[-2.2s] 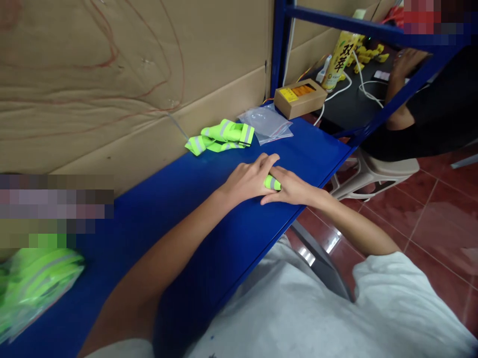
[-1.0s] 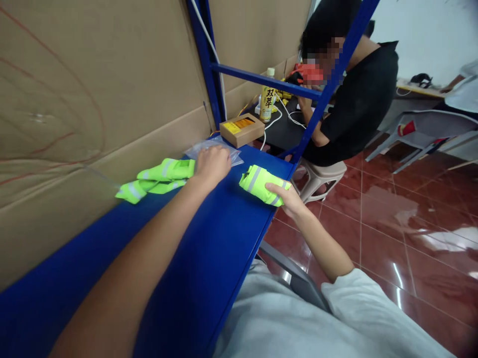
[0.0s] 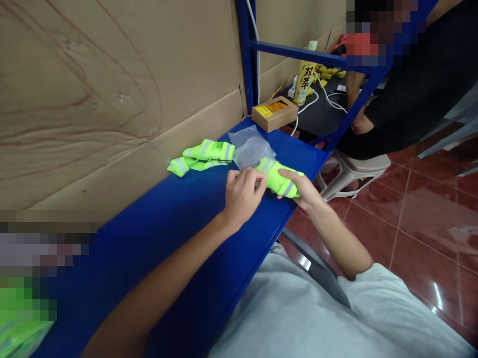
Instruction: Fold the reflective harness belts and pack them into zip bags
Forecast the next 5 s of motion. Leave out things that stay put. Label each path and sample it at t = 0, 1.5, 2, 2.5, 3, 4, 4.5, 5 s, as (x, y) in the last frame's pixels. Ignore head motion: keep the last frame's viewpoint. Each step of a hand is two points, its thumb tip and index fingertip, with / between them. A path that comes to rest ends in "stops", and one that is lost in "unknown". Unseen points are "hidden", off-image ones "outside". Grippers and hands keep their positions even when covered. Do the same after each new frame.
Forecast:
rolled neon reflective harness belt: (279, 178) (228, 217) (226, 230) (208, 248) (210, 255) (215, 260) (212, 263) (216, 259)
clear zip bag: (254, 153) (222, 212) (220, 230) (204, 248) (205, 256) (206, 266) (202, 268) (207, 265)
left hand: (264, 178)/(263, 182) (265, 220)/(251, 171) (202, 221)/(211, 195) (173, 246)/(187, 216) (183, 250)/(186, 245) (192, 254)/(204, 250) (190, 249)/(199, 244) (188, 251)/(193, 245)
right hand: (277, 170)/(272, 173) (258, 213)/(244, 201) (241, 219)/(242, 205) (236, 228)/(245, 223) (237, 235)/(238, 233) (216, 246)/(217, 247) (206, 247)/(206, 246) (216, 244)/(209, 239)

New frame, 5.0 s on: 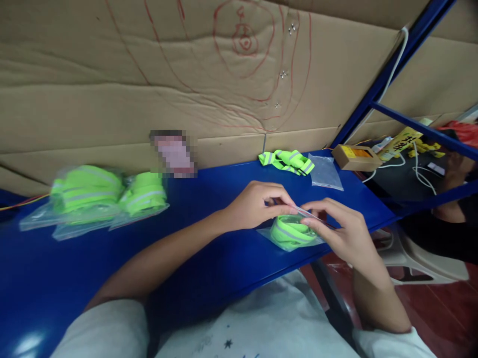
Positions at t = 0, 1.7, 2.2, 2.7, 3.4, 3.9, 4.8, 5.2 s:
rolled neon reflective harness belt: (294, 232) (288, 232) (261, 214) (75, 185) (108, 189) stops
clear zip bag: (293, 230) (292, 229) (268, 209) (66, 191) (105, 193) stops
clear zip bag: (326, 172) (326, 172) (326, 172) (326, 172) (321, 169) (332, 158) (228, 204) (228, 208)
left hand: (296, 211)/(295, 210) (297, 210)/(295, 212) (266, 192)/(265, 195) (37, 188)/(20, 208) (144, 195)/(149, 190) (219, 221)/(220, 219) (212, 198)/(209, 195) (212, 200)/(212, 186)

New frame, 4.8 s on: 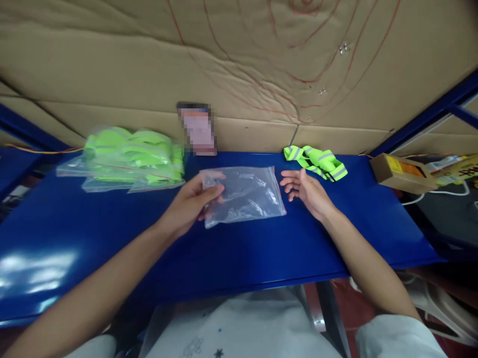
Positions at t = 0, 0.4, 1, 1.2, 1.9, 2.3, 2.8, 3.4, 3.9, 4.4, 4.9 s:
clear zip bag: (243, 195) (237, 202) (246, 199) (238, 201) (258, 174) (243, 201) (196, 207) stops
neon reflective harness belt: (316, 162) (316, 162) (316, 162) (316, 162) (316, 162) (316, 162) (311, 158) (308, 158) (271, 190) (255, 198) (263, 206)
left hand: (228, 187)/(225, 182) (228, 189)/(230, 173) (221, 178)/(232, 181) (212, 172)/(222, 173) (219, 180)/(230, 182) (242, 221)/(251, 202) (236, 210)/(236, 202) (223, 201)/(221, 201) (260, 213)/(252, 190) (257, 204)/(252, 192) (255, 201)/(247, 210)
right hand: (298, 170)/(282, 178) (274, 194)/(271, 185) (278, 189)/(277, 185) (274, 192)/(274, 189) (295, 179)/(296, 176) (278, 191)/(278, 186) (321, 167)/(334, 156) (315, 168)/(322, 159) (286, 186)/(278, 185) (283, 189)/(282, 177) (282, 193)/(279, 183)

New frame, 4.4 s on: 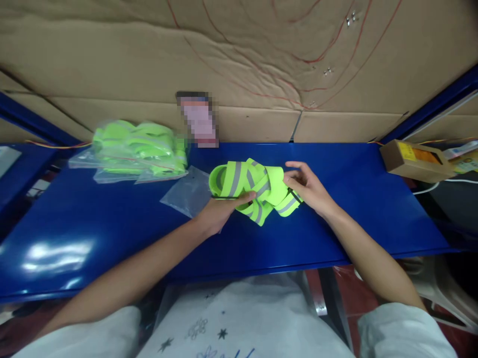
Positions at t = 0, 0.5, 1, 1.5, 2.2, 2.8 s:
neon reflective harness belt: (255, 188) (263, 194) (275, 210) (265, 216) (262, 217) (268, 220)
left hand: (257, 193)/(253, 182) (255, 190)/(247, 200) (258, 207)/(260, 188) (259, 197)/(253, 201) (249, 186)/(253, 177) (263, 213)/(265, 194)
right hand: (283, 178)/(284, 166) (282, 182)/(280, 172) (280, 186)/(269, 181) (296, 195)/(282, 172) (270, 217)/(270, 183) (267, 215)/(269, 184)

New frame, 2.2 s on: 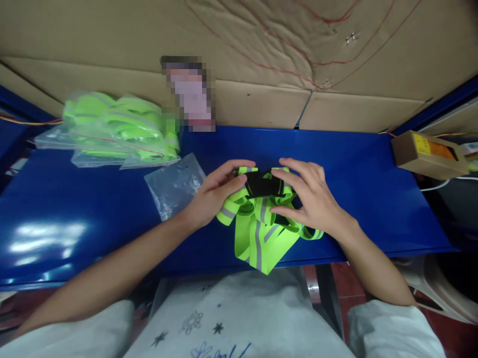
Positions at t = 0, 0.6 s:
left hand: (250, 177)/(254, 167) (264, 207)/(266, 187)

